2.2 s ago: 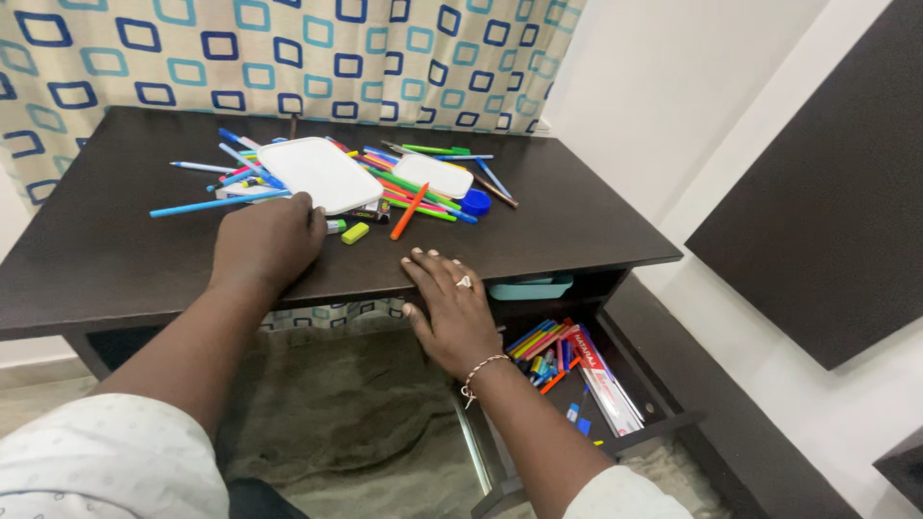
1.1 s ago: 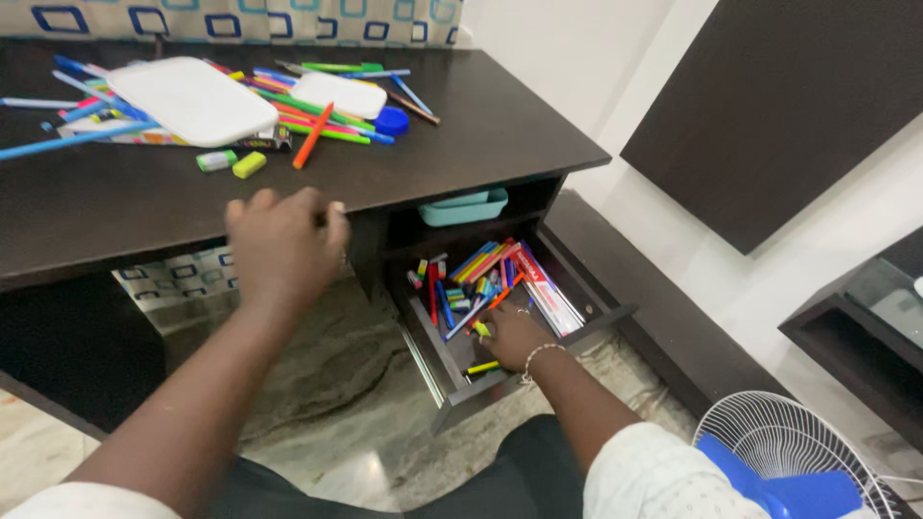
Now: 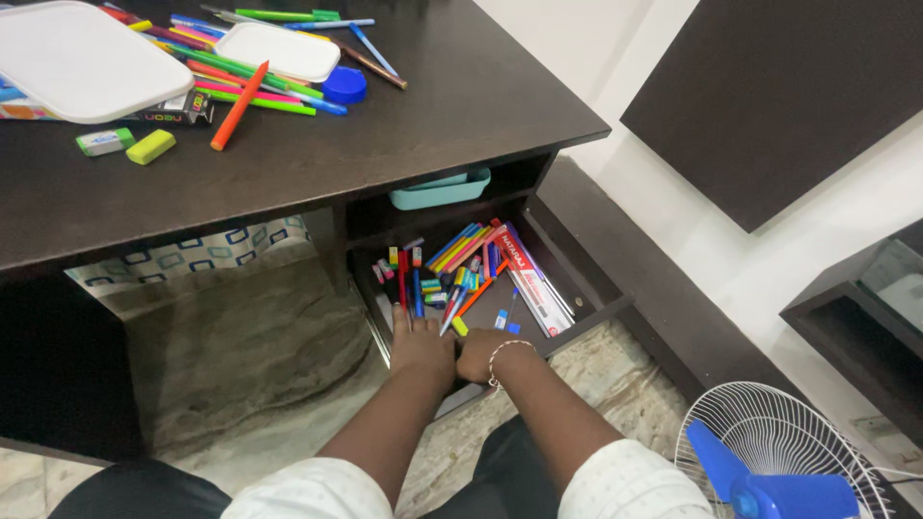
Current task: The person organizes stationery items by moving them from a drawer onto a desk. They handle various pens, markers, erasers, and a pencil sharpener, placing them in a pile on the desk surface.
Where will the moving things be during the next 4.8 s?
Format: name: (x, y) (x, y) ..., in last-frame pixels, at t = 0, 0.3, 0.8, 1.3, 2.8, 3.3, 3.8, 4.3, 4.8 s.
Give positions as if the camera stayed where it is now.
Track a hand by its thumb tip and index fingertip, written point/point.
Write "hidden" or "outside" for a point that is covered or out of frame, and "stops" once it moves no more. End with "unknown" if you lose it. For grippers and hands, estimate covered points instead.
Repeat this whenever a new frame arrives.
light blue pen with blue cap: (454, 303) (454, 303) (454, 303) (454, 303) (411, 288) (399, 243) (383, 192) (178, 63) outside
clear pen with dark blue cap: hidden hidden hidden hidden hidden (414, 273) (420, 263) (270, 178) (85, 143)
left hand: (446, 349)/(446, 339) (447, 344)/(444, 339) (441, 346)/(436, 340) (446, 337)/(430, 342) (412, 322)/(414, 312) (409, 271)/(411, 257) (402, 244)/(407, 225) (256, 155)/(253, 135) (36, 112)/(32, 99)
right hand: (456, 361)/(453, 356) (462, 360)/(463, 361) (461, 356)/(474, 355) (450, 336)/(474, 349) (450, 327)/(477, 351) (448, 326)/(470, 345) (452, 323)/(470, 343) (452, 325)/(470, 342) (455, 315)/(473, 338)

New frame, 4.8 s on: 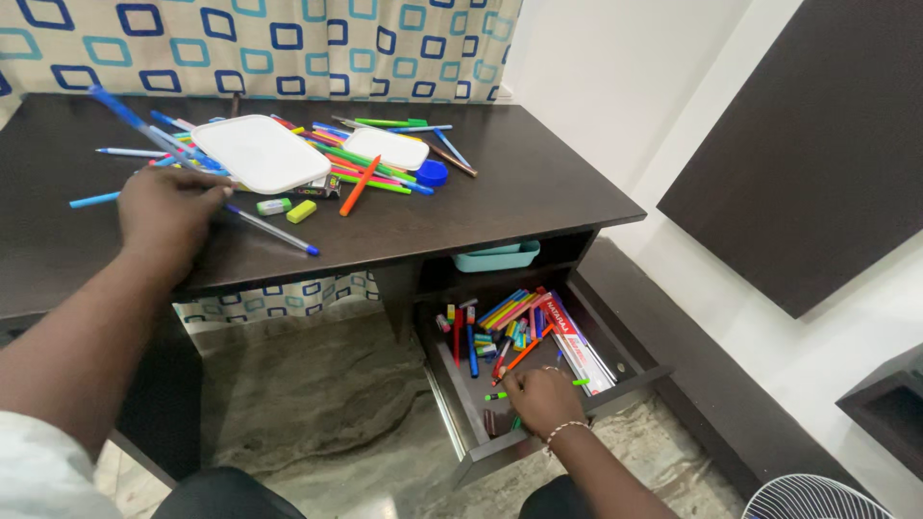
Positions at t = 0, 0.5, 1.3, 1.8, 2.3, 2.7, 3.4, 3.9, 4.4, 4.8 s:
light blue pen with blue cap: (151, 133) (156, 170) (149, 171) (152, 171) (128, 167) (192, 176) (181, 180) (230, 198) (241, 185) (277, 216)
lime green pen: (537, 389) (390, 319) (317, 219) (289, 219) (280, 198) stops
yellow eraser: (300, 211) (300, 211) (300, 211) (300, 211) (284, 199) stops
left hand: (222, 195)/(221, 187) (222, 202)/(217, 196) (224, 198)/(216, 194) (221, 195)/(215, 193) (216, 176)/(208, 185) (246, 181)/(239, 207) (254, 187)/(271, 206) (245, 184)/(251, 172) (222, 171)/(230, 167) (264, 221)/(261, 213)
right hand: (502, 371)/(516, 395) (375, 331)/(372, 312) (315, 232)/(292, 221) (289, 229)/(278, 224) (284, 229)/(286, 221) (286, 233)/(290, 215) (285, 222)/(289, 214) (283, 219)/(293, 203) (307, 210)/(311, 203) (315, 220)/(306, 211)

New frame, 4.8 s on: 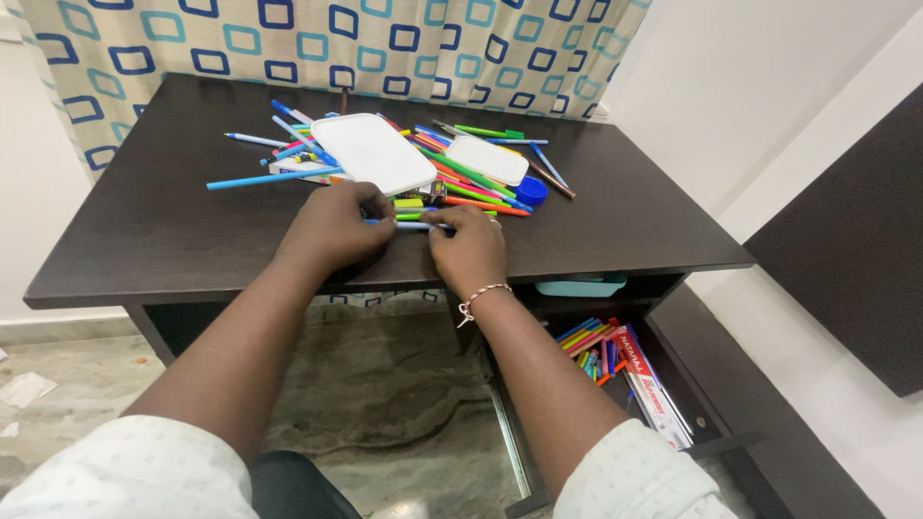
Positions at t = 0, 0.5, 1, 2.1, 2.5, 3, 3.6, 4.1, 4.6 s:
light blue pen with blue cap: (411, 225) (402, 223) (397, 216) (406, 199) (410, 197) (403, 207) stops
lime green pen: (425, 216) (425, 216) (414, 211) (419, 196) (420, 194) (426, 202) stops
large white lid: (374, 153) (374, 153) (374, 153) (375, 122) (380, 126) (380, 138) stops
black pencil box: (424, 192) (424, 192) (424, 192) (395, 172) (400, 172) (405, 181) stops
left hand: (388, 224)/(384, 215) (378, 221)/(381, 208) (377, 220)/(370, 207) (396, 200)/(344, 137) (395, 197)/(348, 135) (397, 191)/(366, 138) (396, 202)/(380, 166) (405, 224)/(392, 189) (453, 289)/(435, 254)
right hand: (433, 228)/(425, 217) (438, 226)/(433, 219) (423, 234)/(423, 223) (402, 204)/(421, 153) (405, 203)/(419, 150) (409, 192)/(424, 151) (433, 212)/(447, 174) (459, 246)/(465, 212) (505, 345)/(520, 286)

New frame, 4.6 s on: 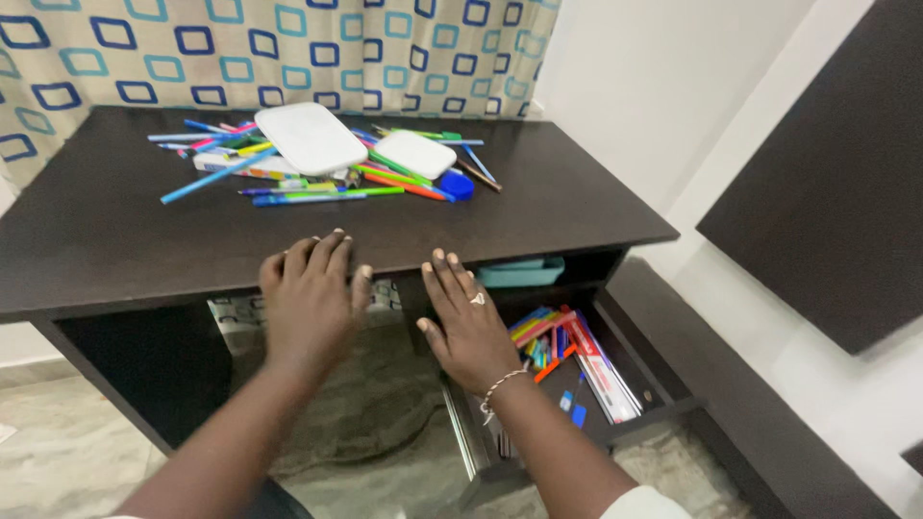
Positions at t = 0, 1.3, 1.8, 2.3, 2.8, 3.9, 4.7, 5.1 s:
yellow marker: hidden hidden hidden (554, 442) (555, 440) (550, 427) (548, 400) (499, 379)
small blue and white eraser: (565, 402) hidden hidden hidden hidden hidden hidden (547, 397)
left hand: (362, 268)/(344, 237) (503, 434)/(495, 396) (512, 433)/(497, 402) (501, 433)/(489, 423) (501, 433)/(489, 430) (490, 444)/(495, 421) (542, 431)/(522, 428) (527, 425)/(511, 418)
right hand: (420, 320)/(428, 261) (524, 442)/(543, 407) (518, 450)/(525, 440) (512, 452)/(538, 440) (513, 430)/(533, 426) (514, 385)/(525, 395) (620, 365)/(548, 348) (579, 354)/(523, 359)

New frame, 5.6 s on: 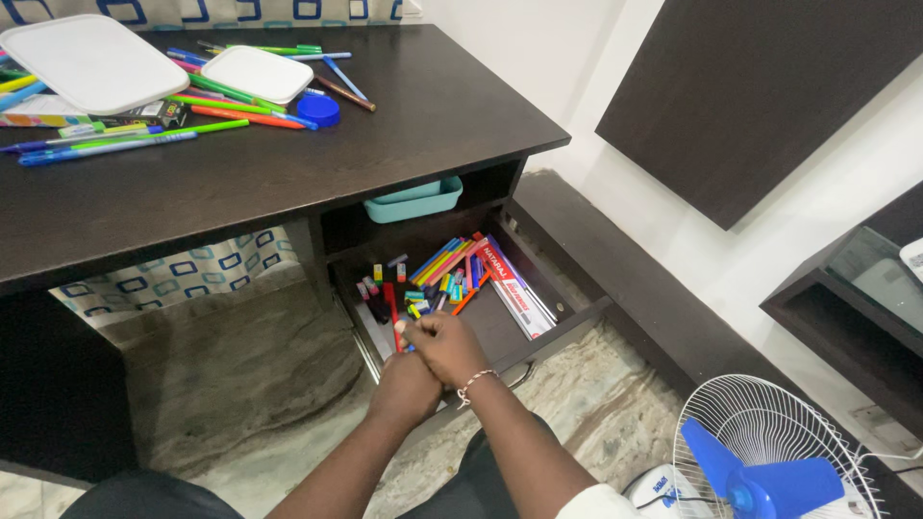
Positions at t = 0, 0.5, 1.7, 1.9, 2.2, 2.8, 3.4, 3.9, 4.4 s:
yellow marker: (418, 319) (416, 334) (396, 330) (398, 327) (408, 319) (412, 290) (286, 263) (140, 199) (147, 168)
bunch of blue and brown pen caps: (408, 349) (395, 338) (150, 158) (79, 150) (81, 142) (46, 150) stops
left hand: (440, 377)/(435, 380) (412, 332)/(410, 350) (168, 177)/(146, 170) (103, 164)/(78, 153) (132, 167)/(80, 141) outside outside outside (82, 154)/(68, 158)
right hand: (402, 328)/(409, 344) (427, 344)/(437, 329) (406, 352)/(421, 342) (406, 351)/(424, 341) (415, 345)/(430, 345) (417, 316)/(424, 319) (317, 285)/(316, 272) (209, 216)/(199, 200) (202, 165)/(194, 151)

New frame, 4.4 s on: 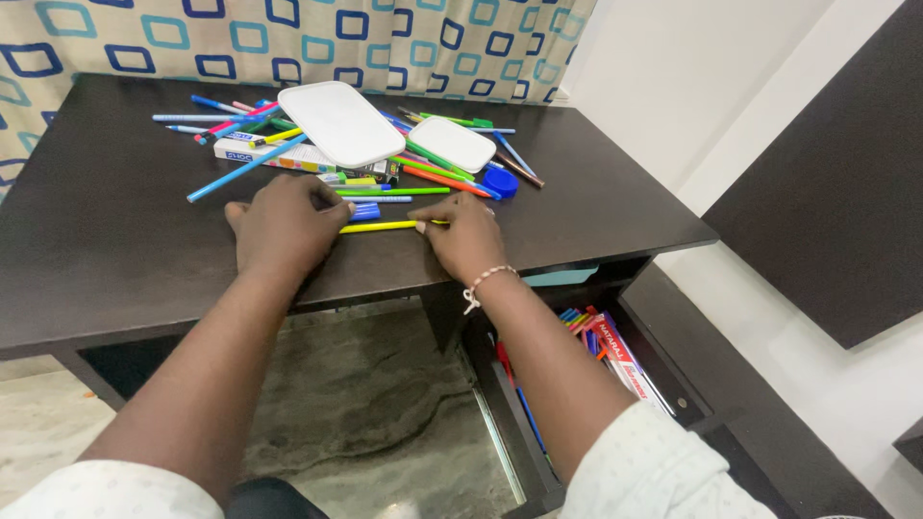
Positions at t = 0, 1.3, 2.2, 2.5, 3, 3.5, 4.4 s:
yellow marker: (382, 226) (353, 206) (353, 207) (351, 205) (355, 186) (365, 204) (381, 212)
bunch of blue and brown pen caps: (358, 212) (342, 195) (340, 196) (341, 194) (343, 194) (356, 196) hidden
small blue and white eraser: hidden (373, 204) (357, 217) stops
left hand: (348, 213)/(333, 212) (336, 207)/(314, 194) (337, 210)/(315, 195) (336, 207)/(316, 194) (333, 204)/(314, 191) (373, 209)/(334, 186) (400, 247)/(387, 212)
right hand: (419, 228)/(414, 215) (374, 207)/(377, 193) (380, 218)/(375, 218) (373, 228)/(368, 222) (371, 221)/(377, 212) (389, 214)/(392, 195) (438, 308)/(451, 246)

